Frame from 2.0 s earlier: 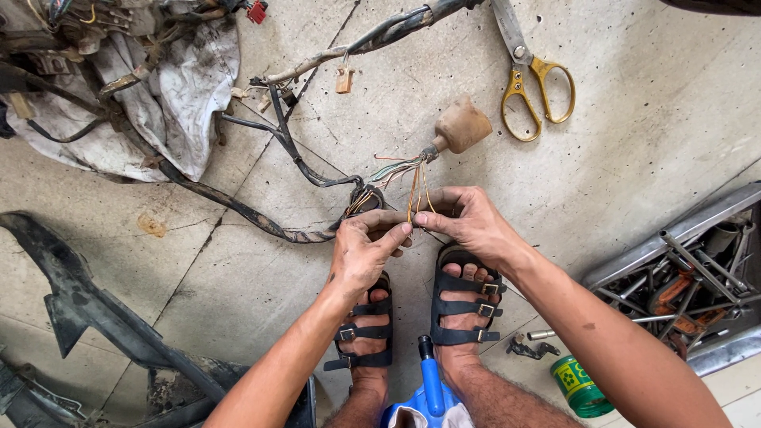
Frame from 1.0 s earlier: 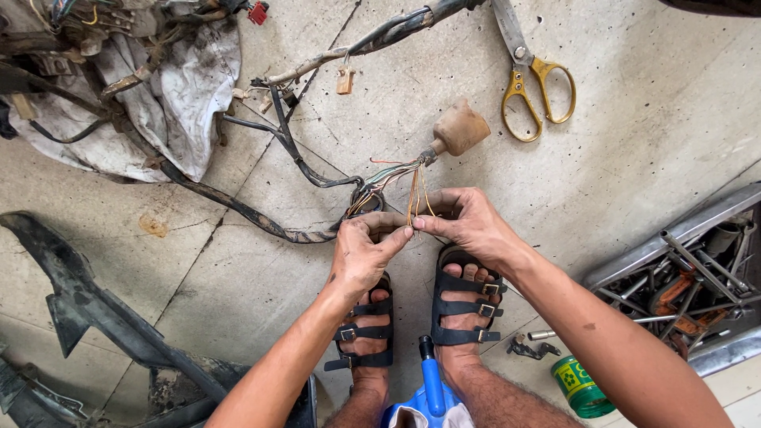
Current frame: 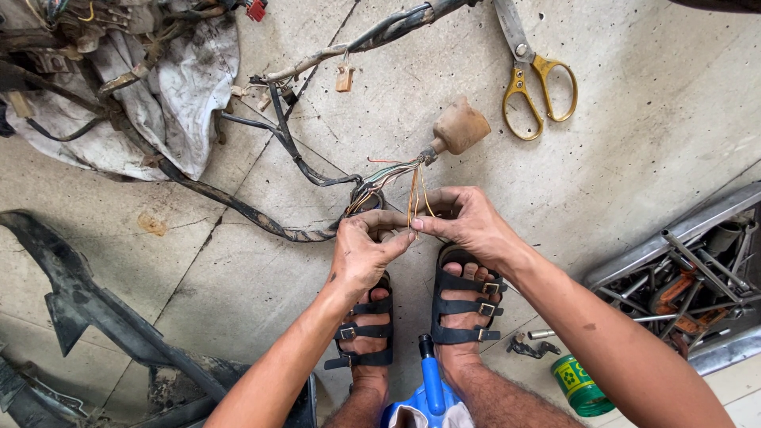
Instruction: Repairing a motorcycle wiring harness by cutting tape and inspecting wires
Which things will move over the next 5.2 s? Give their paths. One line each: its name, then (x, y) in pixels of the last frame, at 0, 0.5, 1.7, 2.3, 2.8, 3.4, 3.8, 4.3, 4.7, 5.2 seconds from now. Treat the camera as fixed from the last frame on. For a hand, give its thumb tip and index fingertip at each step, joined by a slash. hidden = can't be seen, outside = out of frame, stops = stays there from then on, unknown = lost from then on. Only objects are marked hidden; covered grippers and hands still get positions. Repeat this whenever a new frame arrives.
brown rubber connector boot with colored wires: (449, 136) (450, 137) (452, 135) (450, 130) (456, 133) (460, 121) (454, 123) stops
left hand: (414, 237)/(409, 222) (416, 241)/(412, 222) (411, 242)/(407, 221) (350, 223)/(348, 211) (359, 208)/(358, 194) (364, 210)/(365, 202) (358, 207)/(360, 204) (363, 212)/(363, 204) stops
right hand: (412, 228)/(412, 211) (407, 215)/(407, 212) (412, 227)/(409, 209) (420, 219)/(417, 208) (411, 223)/(408, 198) (420, 211)/(419, 176) (420, 215)/(415, 179) (418, 220)/(415, 179) (419, 217)/(414, 186) (423, 212)/(414, 192)

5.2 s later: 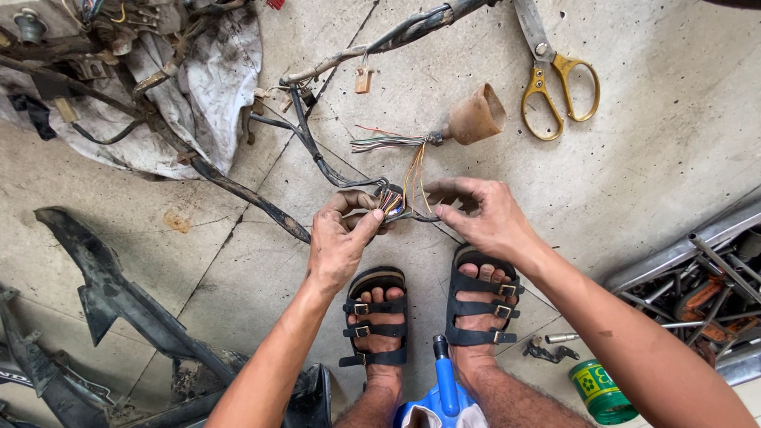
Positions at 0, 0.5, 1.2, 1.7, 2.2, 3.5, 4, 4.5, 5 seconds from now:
black taped wiring harness: (320, 162) (322, 161) (323, 161) (324, 156) (334, 157) (331, 153) (331, 152) (311, 119) (340, 109)
left hand: (379, 213)/(374, 205) (380, 212)/(373, 205) (380, 215)/(374, 207) (379, 209)/(372, 205) (392, 217)/(381, 206) (390, 206)/(380, 192) (392, 205)/(384, 194) (379, 186)/(376, 180) (383, 172)/(383, 164)
right hand: (439, 211)/(429, 191) (412, 211)/(400, 199) (402, 230)/(405, 226) (394, 248)/(393, 241) (400, 237)/(403, 223) (414, 206)/(411, 201) (407, 203)/(407, 188) (398, 199)/(397, 185) (419, 178)/(417, 160)

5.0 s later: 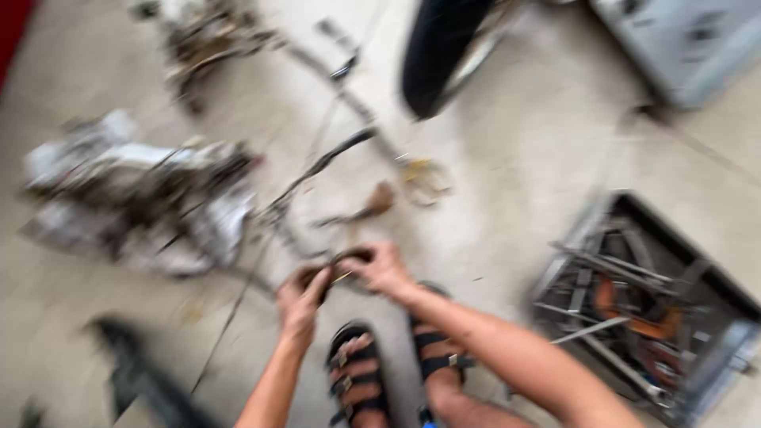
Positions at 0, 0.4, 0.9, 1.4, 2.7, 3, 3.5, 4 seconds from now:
black taped wiring harness: (289, 238) (289, 245) (282, 246) (284, 246) (286, 254) (288, 257) (293, 261) (294, 265)
left hand: (326, 271)/(328, 269) (324, 274)/(322, 265) (325, 273)/(327, 265) (330, 276)/(334, 273) (332, 297)/(330, 292) (333, 301)/(329, 290) (339, 306)/(333, 294) (335, 306)/(330, 302)
right hand: (346, 265)/(345, 257) (338, 270)/(332, 267) (339, 270)/(336, 267) (340, 260)/(339, 254) (330, 276)/(333, 276) (334, 282)/(337, 281) (347, 296)/(334, 288) (338, 318)/(334, 305)

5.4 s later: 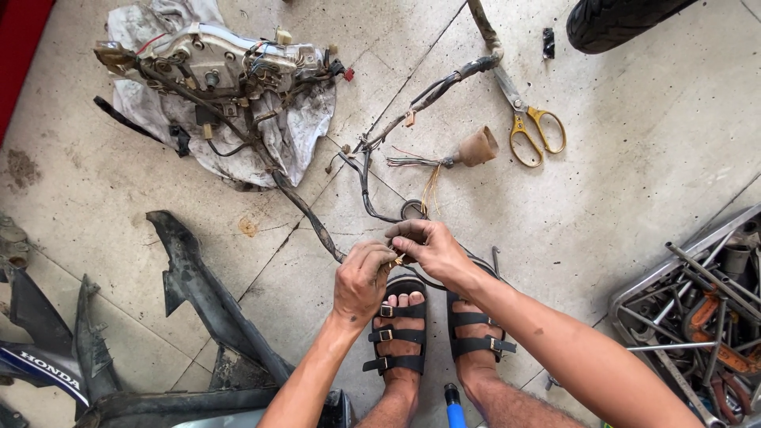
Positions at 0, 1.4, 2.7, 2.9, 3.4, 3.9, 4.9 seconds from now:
black taped wiring harness: (365, 194) (360, 172) (359, 182) (361, 192) (360, 200) (357, 194) (354, 207)
brown rubber connector boot with colored wires: (470, 151) (470, 151) (470, 151) (470, 151) (470, 151) (475, 148) (460, 215)
left hand: (398, 255)/(396, 258) (393, 220)/(391, 214) (389, 232)/(390, 223) (385, 252)/(386, 242) (387, 256)/(389, 254) (387, 253)/(386, 248) (372, 271)/(374, 266)
right hand: (394, 241)/(388, 234) (403, 224)/(402, 219) (397, 235)/(399, 223) (394, 258)/(391, 241) (415, 261)/(413, 254) (454, 167)/(445, 165) (451, 223)/(449, 210)

